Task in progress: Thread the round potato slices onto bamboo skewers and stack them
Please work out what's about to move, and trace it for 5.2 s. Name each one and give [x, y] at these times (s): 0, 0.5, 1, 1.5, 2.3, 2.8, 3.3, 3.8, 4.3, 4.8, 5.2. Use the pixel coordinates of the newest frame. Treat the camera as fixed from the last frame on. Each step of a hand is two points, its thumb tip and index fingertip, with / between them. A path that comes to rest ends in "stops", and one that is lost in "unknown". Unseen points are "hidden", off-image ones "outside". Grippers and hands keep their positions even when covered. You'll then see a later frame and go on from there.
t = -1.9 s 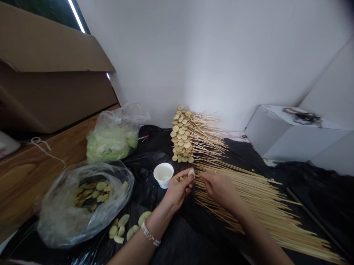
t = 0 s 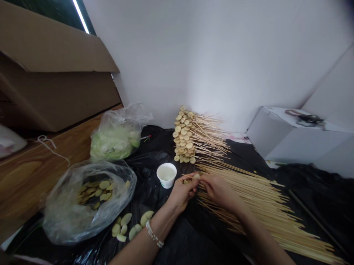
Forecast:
bamboo skewer: [200, 179] [204, 174] [200, 178] [197, 180] [200, 179] [208, 172] [212, 170] [214, 175] [214, 177] [212, 178] [210, 177]
handful of potato slices: [186, 182] [188, 187] [189, 186] [191, 188] [191, 188] [189, 189] stops
round potato slice: [196, 177] [200, 171] [196, 175] [194, 177] [196, 177] [205, 169] [207, 170] [210, 175] [210, 176] [209, 178] [206, 177]
left hand: [200, 179]/[197, 175] [189, 171]/[198, 173] [185, 171]/[196, 172] [185, 169]/[198, 173] [190, 173]/[196, 175] [193, 175]/[191, 174] [193, 175]/[191, 174] [191, 175]/[190, 173] [193, 176]/[191, 168] stops
right hand: [203, 181]/[202, 188] [205, 175]/[203, 180] [200, 184]/[198, 185] [199, 181]/[195, 183] [199, 182]/[199, 186] [206, 175]/[209, 181] [214, 173]/[212, 174] [216, 176]/[213, 179] [215, 177]/[212, 181] stops

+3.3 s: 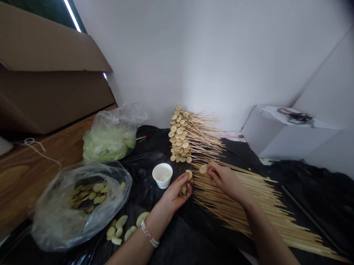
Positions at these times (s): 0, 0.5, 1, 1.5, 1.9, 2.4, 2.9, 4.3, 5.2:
bamboo skewer: [207, 169] [209, 174] [209, 176] [207, 177] [206, 177] [205, 177] [204, 177] [200, 177] [203, 175]
round potato slice: [203, 169] [205, 174] [205, 176] [204, 177] [202, 177] [201, 177] [200, 177] [197, 179] [201, 175]
round potato slice: [189, 174] [188, 174] [189, 173] [189, 174] [188, 174] [189, 174] [189, 175] [193, 176] [199, 174]
left hand: [189, 175]/[187, 173] [187, 175]/[186, 173] [189, 176]/[187, 168] [190, 176]/[188, 169] [190, 176]/[188, 168] [191, 177]/[188, 169] [191, 177]/[188, 170] [195, 178]/[191, 179] [187, 191]/[193, 171]
right hand: [210, 172]/[208, 173] [211, 175]/[208, 178] [211, 176]/[208, 180] [210, 177]/[207, 182] [209, 177]/[207, 182] [207, 178]/[206, 184] [207, 179]/[207, 184] [199, 178]/[198, 184] [202, 177]/[204, 181]

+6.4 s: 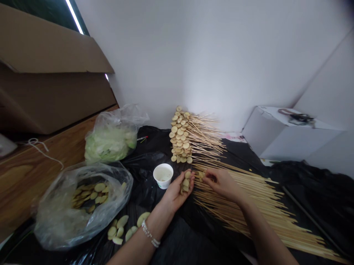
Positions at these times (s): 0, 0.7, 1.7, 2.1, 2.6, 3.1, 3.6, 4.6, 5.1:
bamboo skewer: [205, 175] [205, 175] [204, 175] [204, 175] [202, 177] [200, 177] [197, 176] [197, 173] [191, 181]
round potato slice: [202, 175] [202, 175] [201, 175] [201, 175] [199, 176] [197, 176] [195, 175] [195, 170] [188, 178]
round potato slice: [200, 175] [200, 175] [199, 175] [199, 175] [197, 175] [196, 176] [194, 174] [193, 169] [185, 177]
right hand: [203, 178]/[208, 184] [202, 178]/[207, 184] [202, 177]/[206, 184] [203, 178]/[206, 183] [201, 177]/[204, 184] [200, 178]/[202, 184] [199, 177]/[200, 183] [196, 178]/[194, 177] [192, 187]/[189, 185]

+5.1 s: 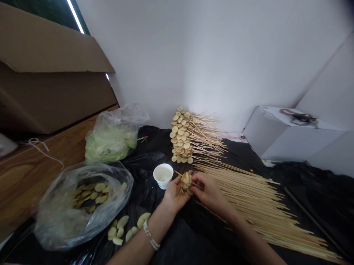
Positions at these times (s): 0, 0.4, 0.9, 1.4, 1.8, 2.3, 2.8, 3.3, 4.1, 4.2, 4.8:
bamboo skewer: [191, 181] [189, 183] [192, 178] [197, 175] [204, 172] [208, 176] [207, 177] [204, 177] [203, 177] [203, 177] [200, 179]
handful of potato slices: [185, 189] [187, 193] [193, 195] [189, 193] [185, 191] [184, 190] [184, 190] [184, 191] stops
round potato slice: [189, 179] [187, 181] [189, 176] [193, 173] [201, 171] [206, 176] [205, 177] [202, 176] [200, 176] [200, 176] [197, 179]
round potato slice: [186, 177] [184, 180] [187, 175] [191, 171] [198, 171] [203, 176] [202, 176] [199, 175] [198, 176] [198, 176] [196, 178]
small potato slice: [183, 177] [182, 179] [184, 174] [188, 170] [196, 169] [200, 175] [199, 176] [197, 175] [196, 176] [196, 176] [193, 177]
left hand: [183, 175]/[191, 171] [189, 178]/[194, 176] [190, 177]/[195, 181] [192, 180]/[194, 177] [188, 178]/[188, 171] [186, 175]/[186, 171] [186, 175]/[186, 171] [187, 176]/[187, 173] [188, 177]/[189, 175] stops
right hand: [192, 187]/[190, 186] [190, 188]/[187, 188] [194, 181]/[190, 181] [197, 179]/[193, 178] [206, 174]/[200, 174] [211, 177]/[204, 179] [210, 178]/[203, 181] [207, 177]/[203, 182] [207, 178]/[207, 185] [206, 179]/[206, 185] [203, 180]/[203, 186]

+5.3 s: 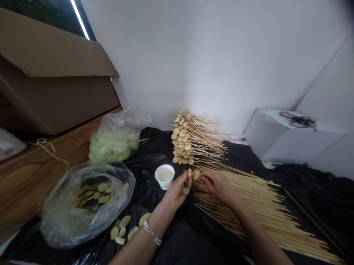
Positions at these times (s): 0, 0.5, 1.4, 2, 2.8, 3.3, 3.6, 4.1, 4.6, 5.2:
bamboo skewer: [201, 176] [198, 173] [192, 182] [193, 182] [195, 178] [193, 180] [199, 172] [202, 171] [210, 178] [209, 180]
round potato slice: [198, 175] [195, 172] [190, 181] [190, 181] [192, 176] [190, 179] [196, 172] [199, 170] [207, 178] [206, 180]
round potato slice: [196, 174] [193, 171] [187, 180] [187, 180] [190, 176] [188, 178] [193, 171] [196, 170] [204, 178] [203, 180]
small potato slice: [194, 174] [190, 170] [185, 179] [185, 179] [187, 175] [185, 177] [191, 169] [194, 169] [201, 177] [201, 180]
pale potato slice: [190, 173] [186, 167] [180, 177] [180, 177] [182, 173] [180, 175] [186, 167] [189, 166] [197, 177] [196, 180]
left hand: [186, 173]/[186, 171] [184, 175]/[191, 172] [185, 174]/[194, 172] [183, 173]/[192, 176] [183, 173]/[195, 176] [184, 173]/[192, 175] [190, 176]/[194, 179] [190, 178]/[191, 175] [188, 177]/[187, 172] [188, 178]/[188, 173]
right hand: [203, 177]/[201, 182] [198, 183]/[195, 179] [194, 190]/[189, 184] [194, 191]/[190, 184] [197, 187]/[191, 179] [195, 186]/[190, 180] [200, 180]/[196, 173] [204, 175]/[200, 174] [212, 179]/[207, 182] [211, 181]/[207, 184]

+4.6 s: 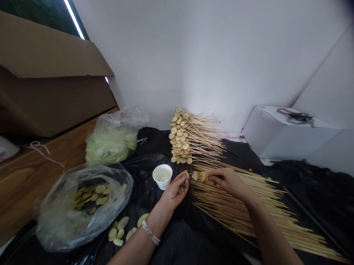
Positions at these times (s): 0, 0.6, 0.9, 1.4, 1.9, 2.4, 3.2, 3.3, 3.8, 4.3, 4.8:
bamboo skewer: [207, 177] [207, 179] [207, 178] [205, 179] [203, 180] [203, 181] [200, 180] [200, 181] [204, 169] [202, 143] [188, 119]
round potato slice: [205, 177] [204, 179] [204, 178] [202, 179] [201, 180] [200, 180] [198, 180] [198, 180] [201, 167] [199, 142] hidden
round potato slice: [202, 177] [201, 179] [201, 178] [200, 179] [199, 180] [198, 180] [196, 180] [196, 180] [197, 167] [195, 141] hidden
small potato slice: [199, 176] [198, 179] [199, 177] [198, 179] [196, 180] [195, 180] [193, 179] [193, 179] [196, 166] [193, 140] hidden
pale potato slice: [195, 176] [194, 179] [196, 177] [193, 179] [192, 179] [191, 179] [189, 179] [189, 179] [193, 165] [191, 139] hidden
round potato slice: [187, 175] [187, 177] [188, 177] [187, 177] [186, 177] [186, 177] [186, 178] [186, 178] [188, 162] [186, 136] hidden
right hand: [210, 178]/[205, 181] [209, 180]/[205, 183] [210, 179]/[206, 183] [208, 180]/[203, 184] [206, 180]/[202, 185] [204, 180]/[201, 186] [203, 181]/[202, 187] [203, 181]/[202, 188] [206, 170]/[203, 173] [205, 146]/[201, 144] [187, 120]/[183, 120]

